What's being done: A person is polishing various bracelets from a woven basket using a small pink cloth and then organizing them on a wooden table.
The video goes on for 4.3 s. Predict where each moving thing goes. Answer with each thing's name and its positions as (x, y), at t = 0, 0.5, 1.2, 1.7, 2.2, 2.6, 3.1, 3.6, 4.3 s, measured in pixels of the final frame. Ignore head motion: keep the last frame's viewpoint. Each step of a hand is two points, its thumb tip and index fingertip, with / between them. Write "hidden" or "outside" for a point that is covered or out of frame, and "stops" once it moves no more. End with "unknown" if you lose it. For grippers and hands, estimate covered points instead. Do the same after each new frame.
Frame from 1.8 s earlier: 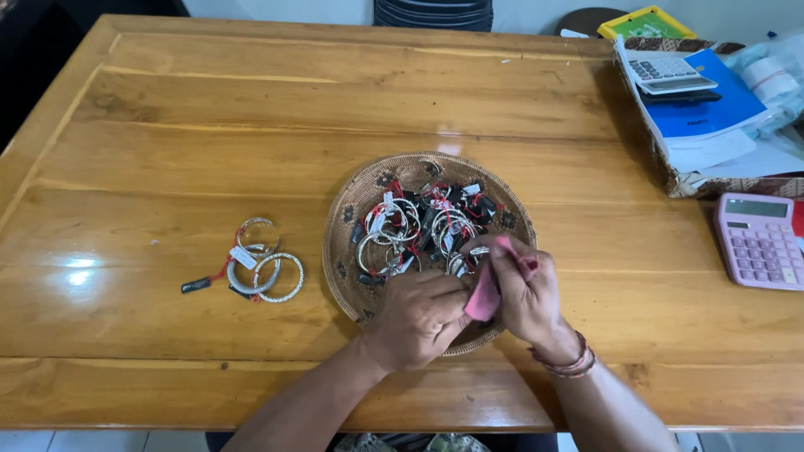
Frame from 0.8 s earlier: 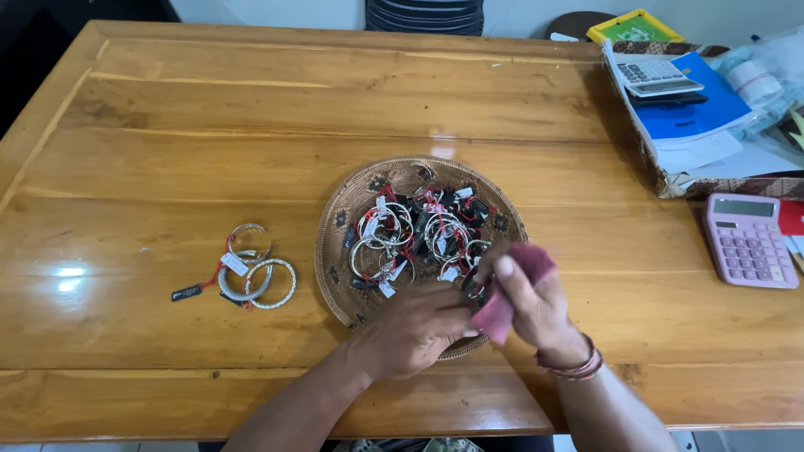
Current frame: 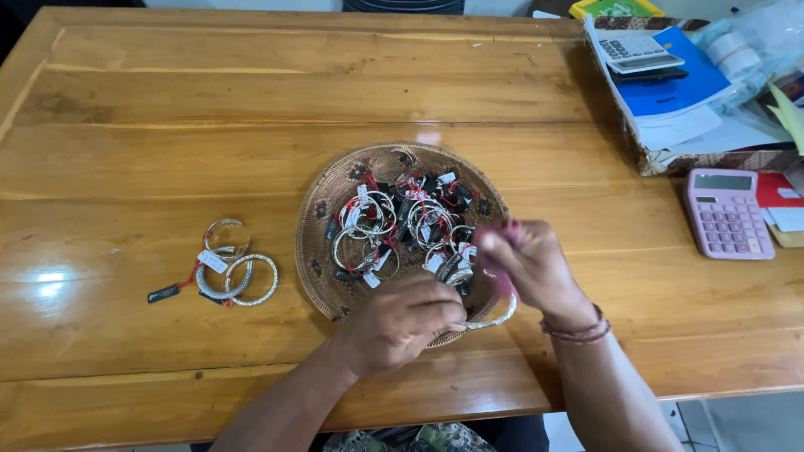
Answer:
pink polishing cloth: (498, 260) (501, 264) (465, 268) (464, 278) (458, 272) (455, 279) (461, 279) (456, 267) (439, 236)
silver cuff bracelet with tag: (487, 301) (435, 247) (422, 252) (434, 282) (428, 267) (429, 272) (433, 273) (431, 258) (435, 255)
left hand: (454, 312)/(459, 319) (414, 256)/(425, 259) (414, 254)/(417, 262) (437, 279)/(436, 297) (427, 267)/(425, 286) (423, 269)/(427, 286) (430, 274)/(436, 291) (422, 255)/(429, 273) (423, 251)/(431, 268)
right hand: (483, 240)/(491, 275) (462, 262)/(458, 252) (469, 265)/(451, 230) (450, 260)/(437, 250) (445, 262)/(431, 236) (443, 266)/(431, 239) (453, 265)/(446, 259) (440, 262)/(442, 254) (456, 247)/(434, 206)

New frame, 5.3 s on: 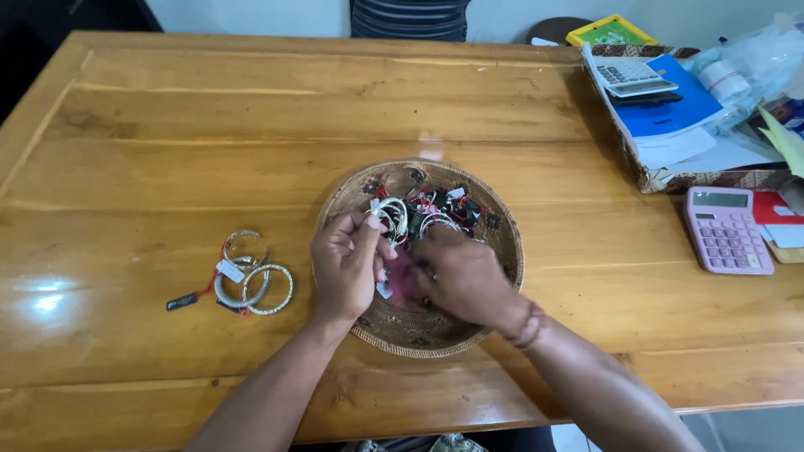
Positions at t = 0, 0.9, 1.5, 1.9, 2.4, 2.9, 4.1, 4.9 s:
pink polishing cloth: (404, 276) (445, 245) (438, 261) (449, 251) (447, 261) (441, 270) (457, 297) (451, 298)
silver cuff bracelet with tag: (389, 222) (426, 253) (429, 263) (431, 256) (425, 240) (429, 258) (434, 270) (433, 273)
left hand: (373, 219)/(387, 231) (422, 261)/(430, 272) (420, 255)/(428, 273) (424, 261)/(433, 276) (401, 246)/(415, 261) (415, 255)/(431, 275) (422, 257)/(430, 263) (393, 253)/(416, 245)
right hand: (417, 273)/(416, 261) (434, 253)/(438, 245) (435, 251)/(434, 250) (450, 241)/(440, 252) (457, 243)/(440, 256) (450, 261)/(434, 277) (461, 268)/(440, 293) (446, 302)/(446, 297)

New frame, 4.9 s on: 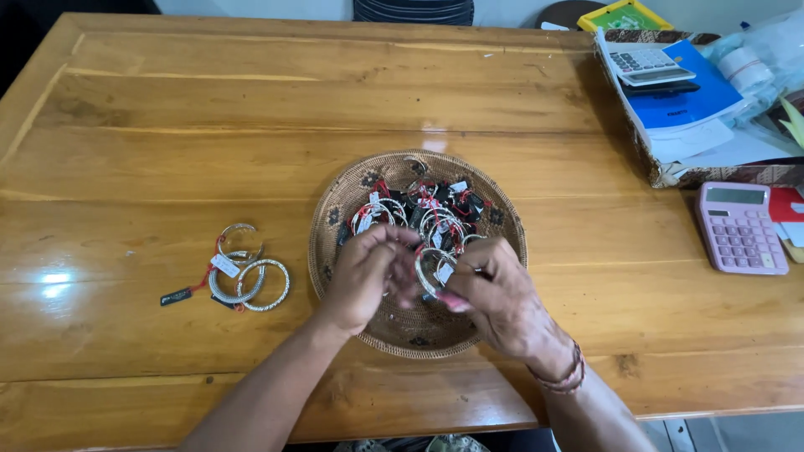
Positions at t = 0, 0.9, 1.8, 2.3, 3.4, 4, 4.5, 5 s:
pink polishing cloth: (454, 299) (444, 276) (445, 285) (461, 255) (473, 246) (452, 268) (448, 267) (487, 258)
silver cuff bracelet with tag: (435, 272) (434, 250) (442, 275) (451, 277) (457, 294) (451, 295) (446, 297) (428, 260)
left hand: (394, 250)/(418, 241) (429, 272)/(437, 278) (443, 296)/(435, 309) (432, 278)/(438, 299) (458, 295)/(460, 312) (460, 298)/(471, 302) (465, 303)/(466, 303) (444, 282)/(440, 279)
right hand: (448, 303)/(448, 297) (452, 260)/(446, 245) (455, 267)/(460, 266) (477, 241)/(464, 265) (487, 242)/(471, 274) (452, 279)/(440, 272) (455, 271)/(439, 274) (453, 282)/(450, 286)

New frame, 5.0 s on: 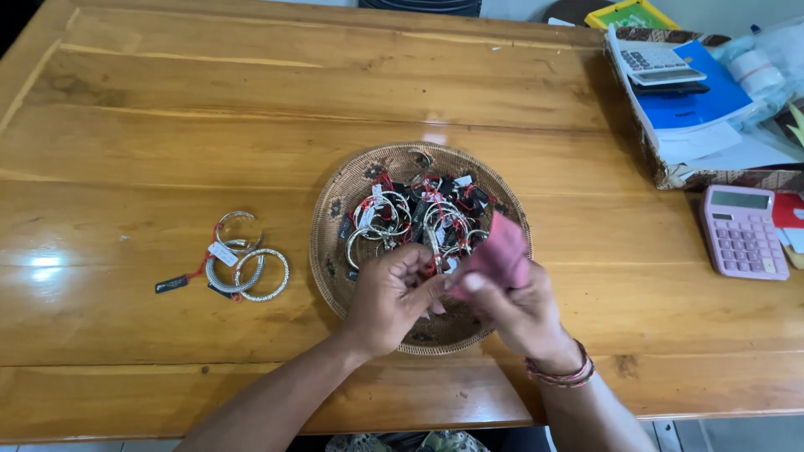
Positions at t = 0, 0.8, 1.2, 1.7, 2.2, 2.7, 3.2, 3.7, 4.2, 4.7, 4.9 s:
pink polishing cloth: (495, 257) (452, 276) (453, 286) (456, 286) (452, 296) (454, 279) (464, 275) (481, 278) (464, 264) (459, 284) (460, 285)
silver cuff bracelet with tag: (433, 257) (447, 263) (455, 266) (461, 268) (467, 270) (462, 258) (455, 293) (482, 309) (452, 287) stops
left hand: (450, 281)/(445, 277) (456, 291)/(463, 289) (466, 308)/(475, 306) (467, 308)/(476, 310) (465, 318)/(482, 285) (462, 303)/(466, 279) (463, 308)/(464, 305) (466, 321)/(483, 309) (439, 287)/(453, 294) (432, 274)/(443, 292) (443, 283)/(452, 303)
right hand: (459, 281)/(455, 285) (439, 278)/(454, 244) (473, 255)/(449, 245) (472, 258)/(448, 246) (462, 280)/(454, 248) (461, 272)/(465, 251) (486, 256)/(490, 288) (495, 244)/(502, 290) (462, 269)/(456, 289) (468, 280)/(456, 270) (469, 269)/(459, 278)

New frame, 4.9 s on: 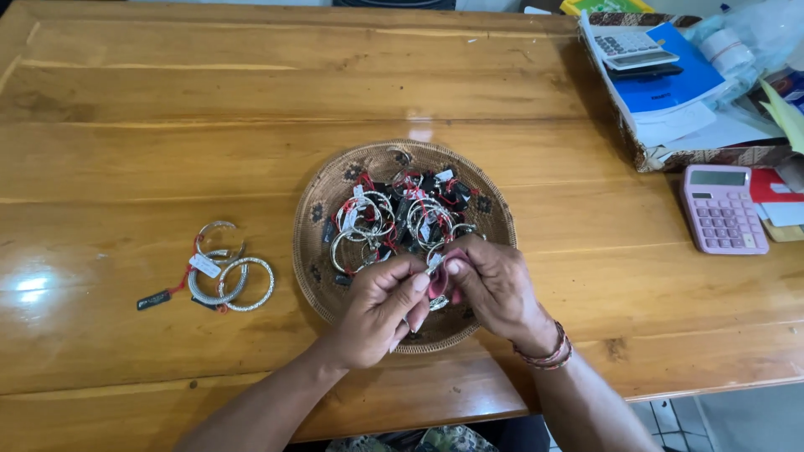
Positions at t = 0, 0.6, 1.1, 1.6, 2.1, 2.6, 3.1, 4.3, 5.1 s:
pink polishing cloth: (442, 279) (452, 264) (459, 265) (461, 263) (465, 243) (441, 283) (446, 277) (441, 279) (437, 287)
silver cuff bracelet with tag: (436, 277) (423, 269) (427, 281) (433, 290) (416, 268) (420, 277) (424, 299) (420, 290) (418, 288)
left hand: (424, 278)/(435, 297) (398, 261)/(413, 281) (403, 262)/(418, 285) (425, 272)/(430, 297) (389, 252)/(403, 273) (392, 254)/(408, 285) (414, 260)/(430, 292) (408, 267)/(415, 295) (411, 270)/(421, 297)
right hand: (449, 262)/(441, 272) (445, 255)/(432, 272) (464, 257)/(438, 291) (470, 250)/(449, 305) (459, 245)/(435, 265) (435, 277)/(431, 294) (465, 280)/(417, 269) (432, 275)/(437, 310) (429, 271)/(431, 292)

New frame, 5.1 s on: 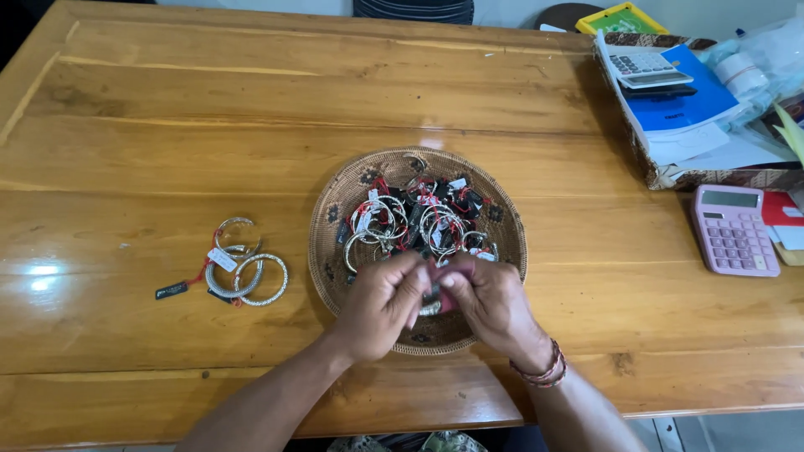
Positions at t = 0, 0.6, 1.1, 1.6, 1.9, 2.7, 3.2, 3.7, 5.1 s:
pink polishing cloth: (446, 289) (426, 287) (429, 283) (449, 267) (461, 257) (438, 284) (444, 288) (456, 254) (458, 279)
silver cuff bracelet with tag: (428, 289) (424, 266) (425, 277) (428, 272) (425, 276) (424, 280) (434, 270) (424, 253) (438, 252)
left hand: (422, 270)/(431, 298) (408, 256)/(423, 285) (416, 263)/(425, 292) (419, 263)/(432, 283) (411, 262)/(421, 288) (425, 262)/(427, 296) (433, 268)/(432, 287) (436, 280)/(434, 275) (423, 266)/(430, 258)
right hand: (439, 272)/(440, 293) (436, 268)/(435, 255) (435, 268)/(444, 270) (436, 262)/(425, 229) (463, 253)/(455, 243) (440, 264)/(433, 258) (445, 272)/(430, 250) (445, 255)/(443, 264) (463, 253)/(455, 249)

